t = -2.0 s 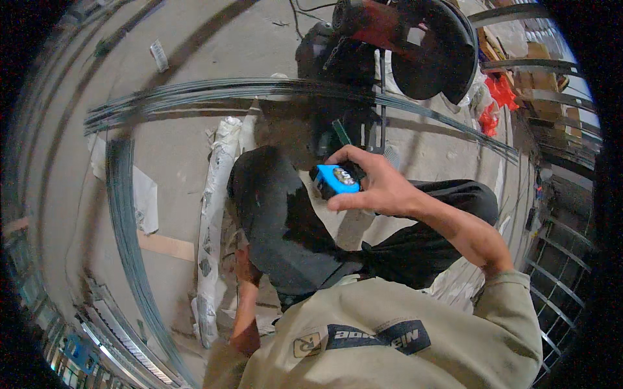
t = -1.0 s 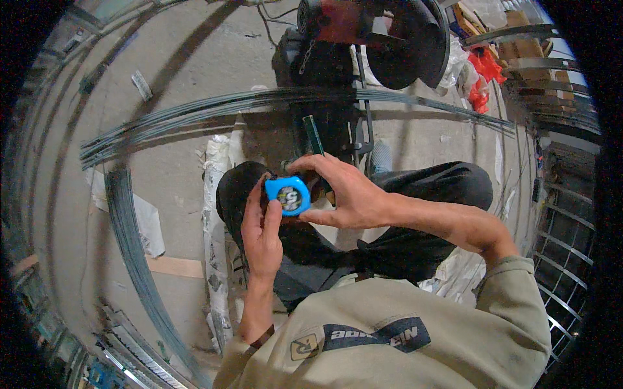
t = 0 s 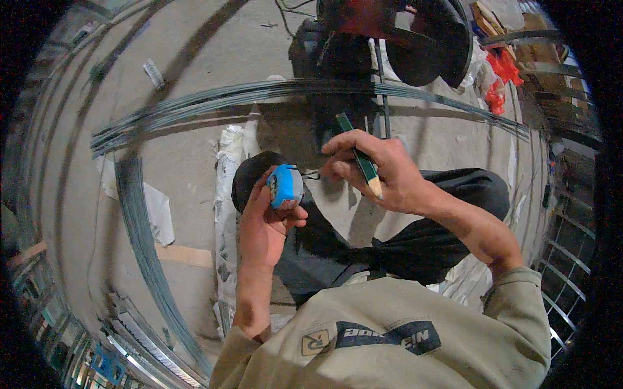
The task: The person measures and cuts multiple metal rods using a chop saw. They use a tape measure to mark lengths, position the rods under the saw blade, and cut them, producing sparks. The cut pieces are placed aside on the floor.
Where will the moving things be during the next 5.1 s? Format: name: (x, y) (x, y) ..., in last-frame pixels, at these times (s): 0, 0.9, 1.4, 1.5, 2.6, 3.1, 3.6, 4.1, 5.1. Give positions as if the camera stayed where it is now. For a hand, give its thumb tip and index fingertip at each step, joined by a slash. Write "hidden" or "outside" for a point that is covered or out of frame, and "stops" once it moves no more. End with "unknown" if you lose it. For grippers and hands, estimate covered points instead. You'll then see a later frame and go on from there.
blue tape measure: (284, 187) (406, 140) (410, 137) (387, 138) (403, 116) (424, 133) (434, 116) (421, 108) (416, 107)
left hand: (259, 189)/(275, 171) (195, 200)/(200, 193) (199, 158)/(208, 151) (228, 140)/(240, 141) (190, 121)/(193, 119) (191, 117)/(195, 117) (206, 116)/(210, 117) (209, 113)/(210, 114) (219, 117)/(215, 119)
right hand: (338, 187)/(325, 138) (398, 152)/(399, 139) (403, 139)/(409, 136) (386, 139)/(389, 135) (397, 117)/(399, 117) (412, 117)/(418, 133) (428, 117)/(433, 118) (416, 110)/(425, 110) (406, 109)/(412, 94)

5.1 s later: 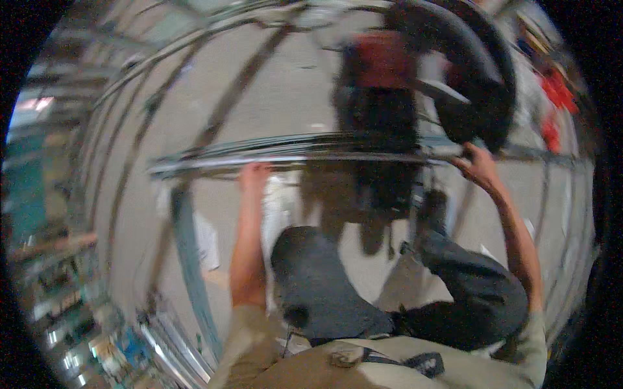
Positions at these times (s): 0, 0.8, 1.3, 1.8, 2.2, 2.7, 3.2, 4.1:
blue tape measure: (463, 159) (445, 154) hidden hidden hidden hidden hidden hidden
bundle of thin metal rods: (331, 143) (340, 141) (334, 146) (330, 142) (331, 135) (318, 142) (318, 139) (316, 136)
left hand: (265, 163)/(261, 163) (328, 146)/(327, 132) (329, 144)/(331, 130) (286, 149)/(284, 141) (244, 147)/(245, 139) (250, 154)/(249, 141) (316, 144)/(314, 135) (286, 146)/(284, 134)
right hand: (453, 160)/(462, 140) (439, 147)/(443, 138) (443, 146)/(443, 139) (454, 146)/(461, 136) (456, 145)/(459, 137) (450, 143)/(455, 135) (451, 139)/(457, 133) (433, 131)/(440, 131)

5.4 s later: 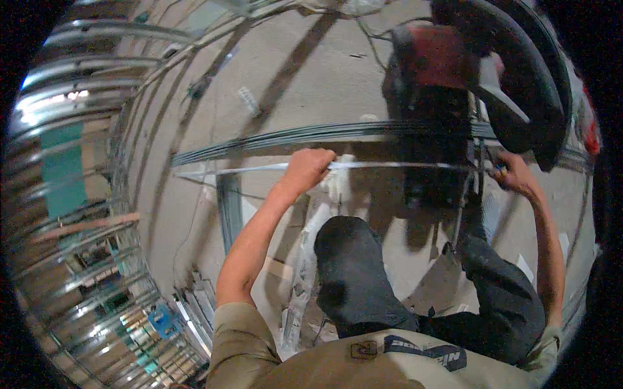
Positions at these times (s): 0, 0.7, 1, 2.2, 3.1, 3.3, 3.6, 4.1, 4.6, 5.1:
blue tape measure: (498, 169) (492, 200) (504, 200) (509, 211) stops
green carpenter pencil: hidden (509, 192) (521, 196) (513, 188) stops
bundle of thin metal rods: (346, 129) (346, 129) (369, 126) (392, 120) (383, 119) (381, 119) (378, 119) (369, 121) stops
red and black chop saw: (462, 78) (462, 78) (462, 78) (461, 74) (458, 98) (457, 98) (458, 107) stops
left hand: (326, 169)/(331, 159) (384, 174)/(402, 157) (361, 155)/(364, 129) (374, 128)/(362, 118) stops
right hand: (493, 173)/(492, 160) (484, 203)/(493, 194) (498, 203)/(509, 195) (471, 24)/(488, 45) (479, 117)/(490, 118) (479, 120)/(488, 121) (477, 136)/(485, 131) (475, 135)/(484, 120) stops

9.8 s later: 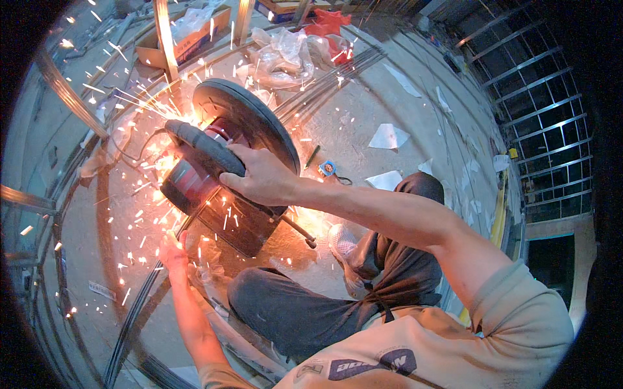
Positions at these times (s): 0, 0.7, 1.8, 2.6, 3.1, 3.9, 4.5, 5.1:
bundle of thin metal rods: (178, 236) (177, 235) (179, 232) (176, 238) (172, 244) (154, 281) stops
red and black chop saw: (219, 160) (219, 160) (216, 163) (220, 160) (196, 128) stops
left hand: (184, 232)/(169, 232) (184, 231)/(170, 233) (185, 231)/(171, 233) (186, 230)/(174, 236) (183, 232)/(173, 232) (172, 204)/(159, 197) (173, 144)/(163, 126) (183, 138)/(170, 112)
right hand: (225, 178)/(225, 154) (224, 180)/(228, 156) (225, 177)/(225, 151) (229, 179)/(232, 161) (168, 104)/(192, 103) (165, 109)/(184, 107) (159, 96)/(177, 110) (156, 98)/(178, 108)

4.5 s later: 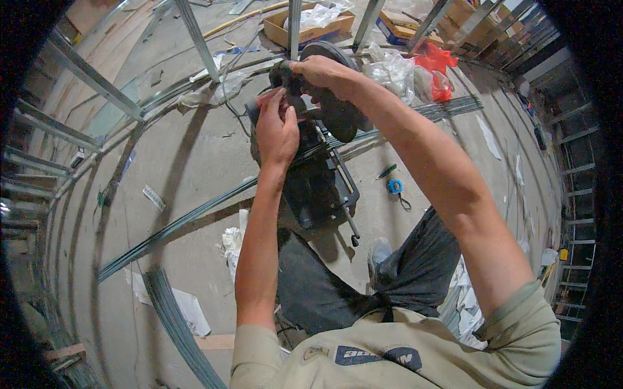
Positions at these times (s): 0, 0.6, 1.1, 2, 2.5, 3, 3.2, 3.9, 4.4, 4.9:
bundle of thin metal rods: (218, 199) (218, 199) (221, 203) (235, 236) (288, 281) outside outside (533, 356) (532, 228) (453, 237)
red and black chop saw: (304, 105) (304, 105) (302, 105) (305, 112) (302, 121) stops
left hand: (288, 106)/(284, 91) (297, 106)/(294, 83) (247, 190)/(238, 170) (254, 236)/(251, 234) (345, 284)/(348, 266) (218, 347)/(235, 344) (229, 352)/(243, 359) (512, 360)/(511, 358) (528, 325)/(520, 310) (436, 341)/(426, 328)
right hand: (288, 68)/(298, 84) (287, 69)/(299, 83) (277, 61)/(288, 45) (288, 75)/(291, 65) (400, 291)/(398, 264) outside outside unknown

